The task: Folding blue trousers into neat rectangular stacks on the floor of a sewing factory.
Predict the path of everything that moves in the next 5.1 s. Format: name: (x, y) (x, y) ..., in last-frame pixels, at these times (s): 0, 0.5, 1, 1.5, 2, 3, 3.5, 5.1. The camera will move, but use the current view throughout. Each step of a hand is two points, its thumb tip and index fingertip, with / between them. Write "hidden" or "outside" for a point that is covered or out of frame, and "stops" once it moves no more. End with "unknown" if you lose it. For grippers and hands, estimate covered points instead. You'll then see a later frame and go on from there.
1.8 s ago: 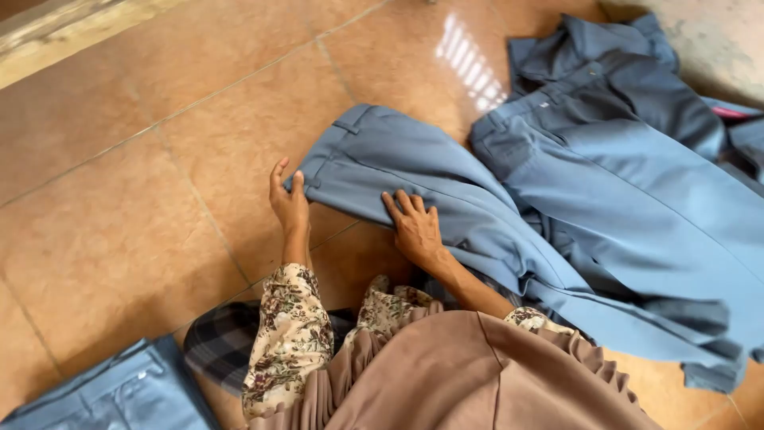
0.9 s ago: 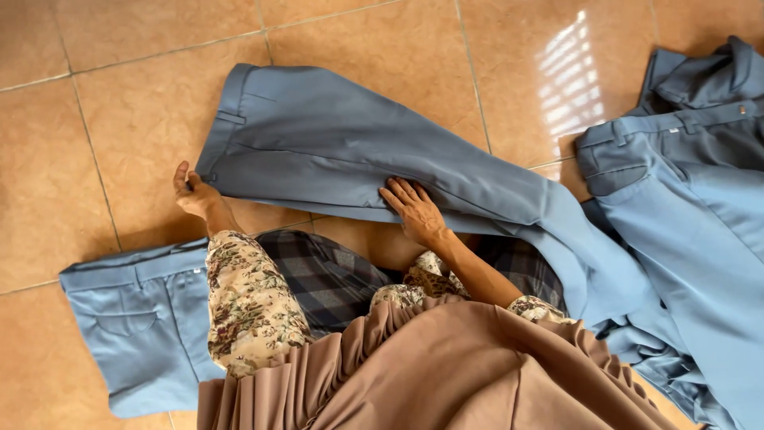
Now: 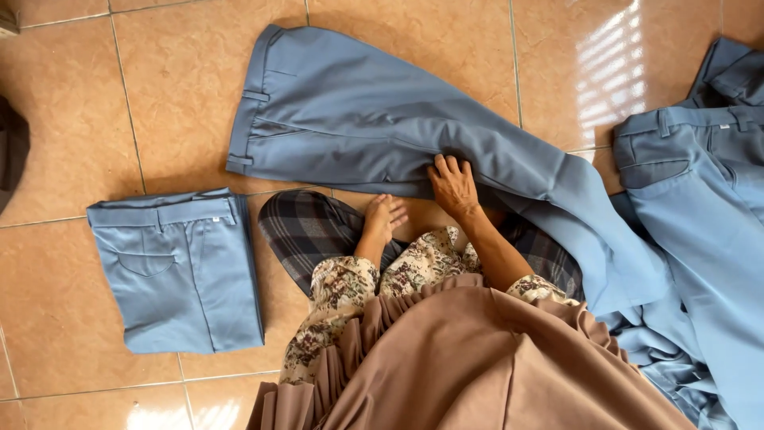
blue trousers: (444, 134) (443, 145) (449, 142) (435, 134) (315, 129) (308, 137) (315, 136) (356, 134)
left hand: (386, 195)/(382, 194) (354, 181)/(376, 190) (395, 178)/(401, 196) (335, 131)/(345, 141) (224, 165)/(230, 181) (375, 175)/(390, 189) (406, 165)/(402, 150) (364, 141)/(384, 142)
right hand: (433, 176)/(432, 171) (419, 201)/(420, 194) (425, 188)/(430, 185) (453, 191)/(455, 161) (457, 184)/(445, 169) (525, 161)/(519, 161) (540, 143)/(569, 137) (445, 146)/(453, 114)

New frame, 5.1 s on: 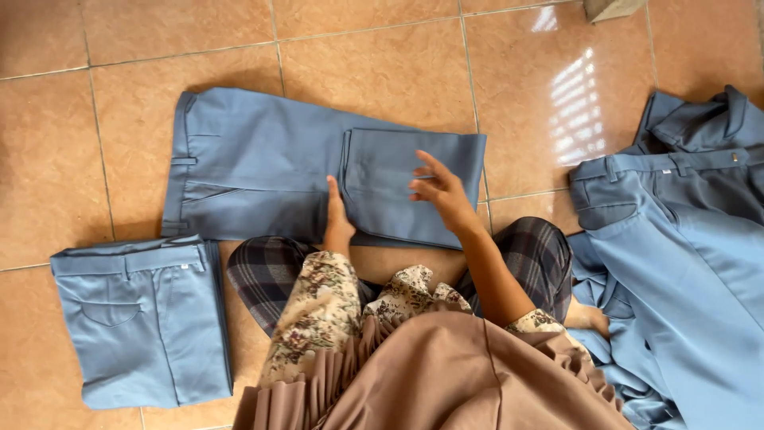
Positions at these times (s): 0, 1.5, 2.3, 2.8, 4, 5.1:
blue trousers: (328, 171) (420, 159) (385, 165) (386, 160) (395, 161) (403, 173)
left hand: (337, 177)/(356, 178) (457, 230)/(457, 198) (325, 195)/(315, 194) (419, 130)/(424, 125) (462, 98)/(452, 96) (349, 206)/(322, 204)
right hand: (412, 184)/(419, 154) (510, 141)/(526, 139) (449, 204)/(454, 193) (457, 209)/(458, 204) (448, 226)/(453, 232) (432, 246)/(444, 214)

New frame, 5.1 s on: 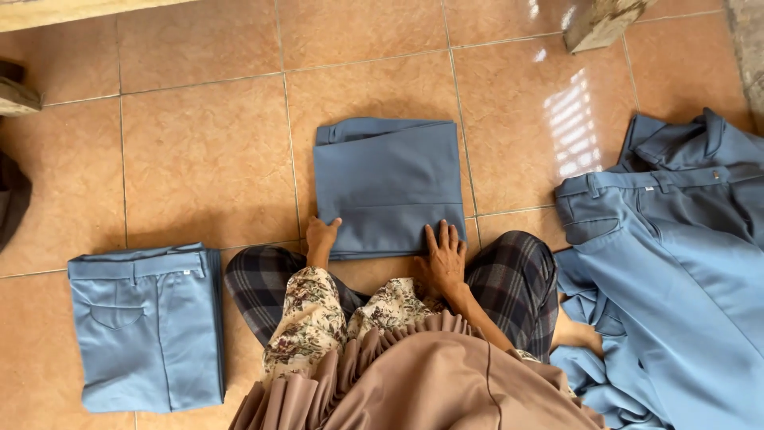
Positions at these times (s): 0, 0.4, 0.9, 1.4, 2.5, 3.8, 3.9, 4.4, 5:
blue trousers: (389, 188) (375, 200) (377, 186) (388, 189) (349, 213) (178, 336) (177, 338) (146, 341) (146, 341)
left hand: (338, 219)/(312, 218) (340, 229)/(328, 226) (409, 177)/(376, 153) (363, 242)/(362, 242) (303, 252)/(296, 239) (207, 410)/(183, 422) (204, 415)/(183, 429) (151, 376)/(113, 382) (219, 251)/(191, 240)
right hand: (417, 258)/(428, 226) (421, 263)/(423, 223) (417, 249)/(416, 245) (423, 251)/(428, 245) (419, 170)/(422, 173) (213, 306)/(222, 271) (214, 306)/(222, 271) (166, 332)/(138, 312) (244, 235)/(229, 208)

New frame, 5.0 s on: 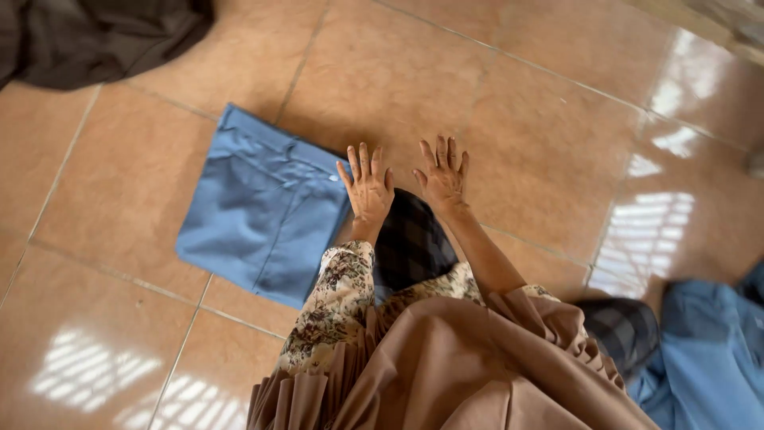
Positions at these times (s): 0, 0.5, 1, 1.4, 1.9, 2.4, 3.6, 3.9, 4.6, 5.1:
blue trousers: (716, 364) (716, 364) (716, 364) (716, 364) outside outside outside outside (549, 211) (556, 201)
left hand: (389, 170)/(378, 147) (521, 185)/(525, 162) (640, 289)/(667, 274) (675, 347)/(704, 338) (709, 331)/outside (680, 322)/(693, 320) (679, 173)/(688, 163) (687, 82)/(700, 74) (363, 144)/(356, 145) (478, 197)/(442, 211)
right hand: (414, 169)/(422, 138) (541, 191)/(569, 169) (658, 295)/(698, 296) outside (718, 401)/(719, 394) outside (720, 378)/(718, 388) outside (516, 238)/(513, 241) (507, 226)/(508, 231)

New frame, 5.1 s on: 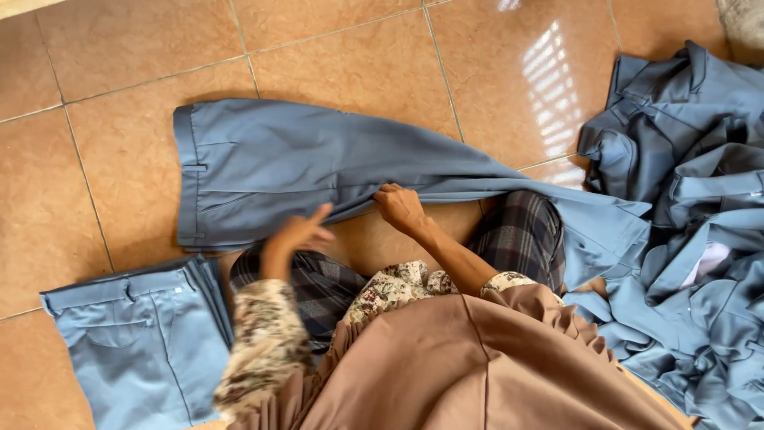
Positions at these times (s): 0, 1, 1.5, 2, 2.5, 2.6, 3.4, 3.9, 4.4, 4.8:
blue trousers: (382, 161) (331, 161) (280, 132) (301, 162) (299, 165) (300, 165) (302, 166) (361, 143) (327, 158) (318, 167)
left hand: (323, 203)/(316, 230) (203, 159)/(229, 156) (115, 176)/(124, 154) (203, 221)/(186, 216) (340, 216)/(332, 191) (341, 218)/(333, 194) (342, 214)/(332, 182) (425, 199)/(431, 167) (371, 163)/(381, 160) (343, 187)/(333, 180)
right hand: (376, 202)/(380, 204) (461, 168)/(464, 167) (508, 130)/(502, 116) (488, 182)/(483, 176) (476, 165)/(485, 168) (478, 164)/(485, 167) (473, 166)/(492, 158) (570, 118)/(568, 102) (407, 153)/(412, 126) (460, 162)/(471, 145)

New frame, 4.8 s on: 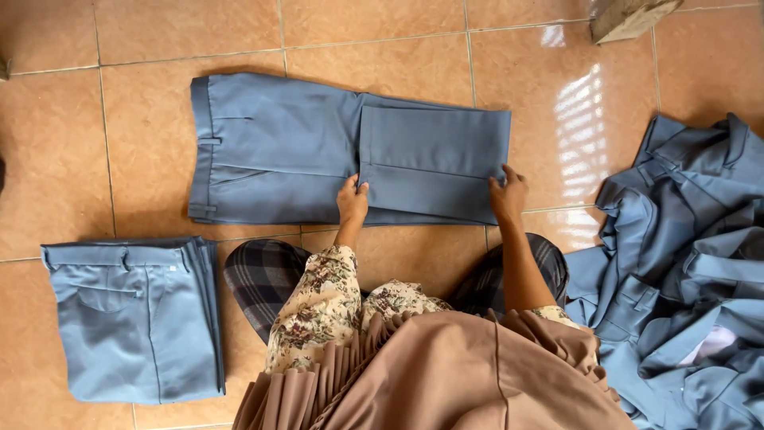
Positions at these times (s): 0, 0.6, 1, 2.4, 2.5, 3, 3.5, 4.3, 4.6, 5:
blue trousers: (349, 158) (379, 147) (423, 156) (375, 184) (362, 193) (409, 158) (416, 159) (404, 196) (401, 195) (161, 258)
left hand: (367, 182)/(358, 174) (396, 199)/(395, 177) (432, 188)/(443, 182) (346, 222)/(344, 233) (336, 224)/(335, 233) (446, 188)/(442, 178) (401, 223)/(395, 227) (387, 251)/(369, 244) (352, 234)/(346, 219) (141, 338)/(122, 326)
right hand: (488, 179)/(501, 165) (537, 164)/(536, 145) (459, 152)/(467, 128) (435, 241)/(429, 203) (431, 243)/(418, 212) (435, 220)/(436, 221) (438, 218)/(438, 224) (487, 184)/(486, 192) (484, 150)/(487, 163) (222, 166)/(234, 151)

